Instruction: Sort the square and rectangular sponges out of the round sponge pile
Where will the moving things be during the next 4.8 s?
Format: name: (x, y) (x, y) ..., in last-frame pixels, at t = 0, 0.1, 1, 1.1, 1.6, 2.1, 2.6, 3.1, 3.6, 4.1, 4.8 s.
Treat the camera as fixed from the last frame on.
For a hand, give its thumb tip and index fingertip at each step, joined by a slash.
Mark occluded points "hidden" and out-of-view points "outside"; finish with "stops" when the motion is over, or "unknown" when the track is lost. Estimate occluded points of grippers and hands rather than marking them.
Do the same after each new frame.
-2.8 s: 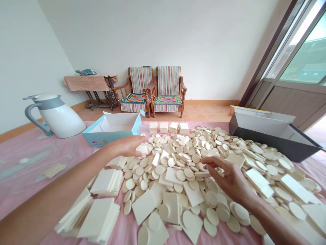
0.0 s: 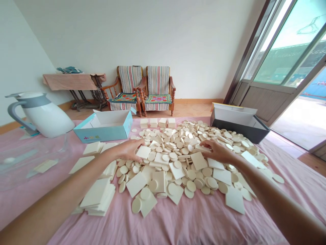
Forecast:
small cream square sponge: (143, 152) (144, 152) (141, 152) (141, 152) (142, 151) (140, 146) (142, 150) (144, 116) (145, 119) hidden hidden
cream square sponge: (199, 161) (199, 161) (202, 158) (200, 159) (199, 165) (201, 157) (197, 154) (196, 145) (184, 133) (161, 118) (160, 122)
left hand: (140, 161)/(144, 148) (141, 160)/(145, 149) (138, 161)/(143, 151) (137, 161)/(143, 150) (138, 159)/(142, 151) (137, 156)/(145, 144) (137, 156)/(144, 147) (145, 118)/(144, 117) (146, 122)/(147, 115) (143, 124)/(145, 115) (137, 130)/(142, 122)
right hand: (203, 152)/(201, 146) (203, 151)/(202, 144) (201, 166)/(194, 150) (198, 169)/(193, 152) (200, 173)/(193, 156) (199, 163)/(198, 149) (196, 160)/(195, 146) (194, 149)/(196, 137) (182, 136)/(182, 127) (159, 121)/(162, 117) (163, 128)/(160, 120)

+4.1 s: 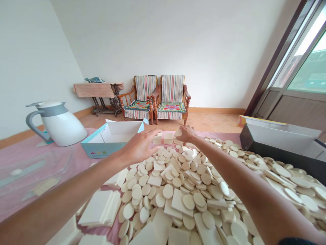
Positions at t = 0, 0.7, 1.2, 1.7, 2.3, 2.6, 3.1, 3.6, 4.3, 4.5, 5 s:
cream square sponge: (178, 133) (177, 137) (176, 136) (177, 137) (177, 136) (193, 137) stops
cream rectangular sponge: (145, 237) (145, 237) (145, 237) (145, 237) (145, 237) (145, 237) hidden hidden (164, 229) (164, 229) (166, 231)
cream rectangular sponge: (182, 203) (182, 203) (182, 203) (182, 203) (182, 203) (182, 203) (182, 203) (182, 203) (182, 203) (213, 236) (210, 217)
left hand: (159, 146)/(163, 132) (152, 154)/(158, 143) (152, 155)/(157, 147) (154, 155)/(158, 149) (152, 155)/(156, 148) (140, 176)/(147, 165) outside outside/(189, 212) (181, 188)/(180, 168) (187, 218)/(194, 199) outside
right hand: (176, 137)/(180, 132) (181, 145)/(177, 135) (179, 146)/(173, 132) (181, 145)/(176, 133) (181, 146)/(172, 132) (185, 144)/(178, 138) outside/(165, 243) outside/(182, 203) (217, 181)/(210, 163) (235, 242)/(213, 224) (219, 236)/(208, 209)

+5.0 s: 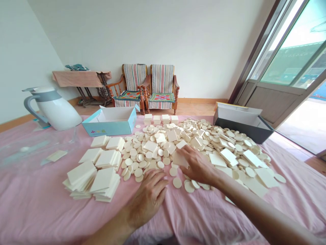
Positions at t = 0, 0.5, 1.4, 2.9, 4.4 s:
cream rectangular sponge: (152, 168) (150, 168) (151, 172) (152, 175) (149, 190)
cream rectangular sponge: (179, 159) (183, 146) (170, 167) (173, 169) (148, 188)
left hand: (165, 185)/(171, 184) (166, 190)/(172, 190) (149, 179)/(153, 173) (157, 183)/(156, 169) (145, 200)/(146, 168)
right hand: (182, 164)/(177, 153) (178, 149)/(184, 144) (165, 171)/(171, 167) (171, 173)/(174, 166) (169, 148)/(165, 141)

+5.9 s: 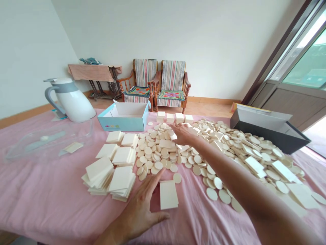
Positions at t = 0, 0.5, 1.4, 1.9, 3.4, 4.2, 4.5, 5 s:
cream rectangular sponge: hidden (184, 137) (169, 193) (169, 193) (169, 193) (169, 193) (169, 191) (167, 190)
cream rectangular sponge: hidden hidden hidden hidden (180, 146) (172, 183) (169, 189) (167, 189)
cream round sponge: hidden hidden hidden hidden hidden (163, 178) (152, 200) (150, 202)
left hand: (168, 216)/(162, 169) (166, 205)/(163, 169) (168, 207)/(164, 168) (168, 207)/(167, 175) (172, 212)/(165, 175) (172, 207)/(166, 178) (171, 206)/(167, 176) (150, 210)/(157, 189)
right hand: (174, 140)/(169, 127) (187, 144)/(188, 136) (172, 149)/(170, 146) (166, 152)/(168, 141) (184, 151)/(179, 143) (176, 196)/(169, 173) (176, 208)/(168, 173) (175, 206)/(162, 176)

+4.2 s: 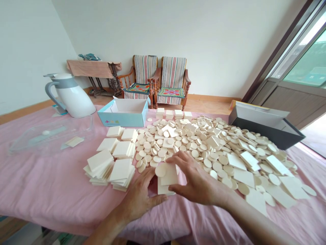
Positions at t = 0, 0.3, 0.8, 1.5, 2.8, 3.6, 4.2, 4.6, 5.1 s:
cream rectangular sponge: (166, 189) (166, 184) (164, 184) (178, 180) (198, 168) (195, 169) (193, 168) (171, 172) (161, 154)
cream rectangular sponge: (166, 187) (166, 183) (164, 182) (179, 178) (199, 167) (196, 168) (194, 167) (171, 171) (161, 152)
cream rectangular sponge: (166, 186) (166, 181) (164, 181) (179, 177) (200, 166) (196, 167) (195, 166) (172, 170) (162, 152)
cream rectangular sponge: (169, 174) (166, 180) (164, 180) (180, 176) (200, 165) (197, 166) (195, 165) (172, 169) (162, 151)
cream round sponge: (160, 170) (150, 189) (148, 192) hidden hidden hidden hidden hidden hidden
left hand: (168, 196)/(163, 170) (168, 195)/(164, 168) (148, 199)/(155, 180) (163, 176)/(176, 171) (171, 141)/(174, 127) (150, 163)/(153, 147) (173, 134)/(171, 128) (162, 146)/(168, 145) (146, 195)/(156, 200)
right hand: (172, 186)/(166, 164) (172, 196)/(165, 165) (171, 196)/(160, 169) (186, 189)/(177, 172) (203, 178)/(196, 162) (199, 178)/(193, 164) (198, 178)/(194, 165) (177, 182)/(170, 165) (166, 161)/(162, 148)

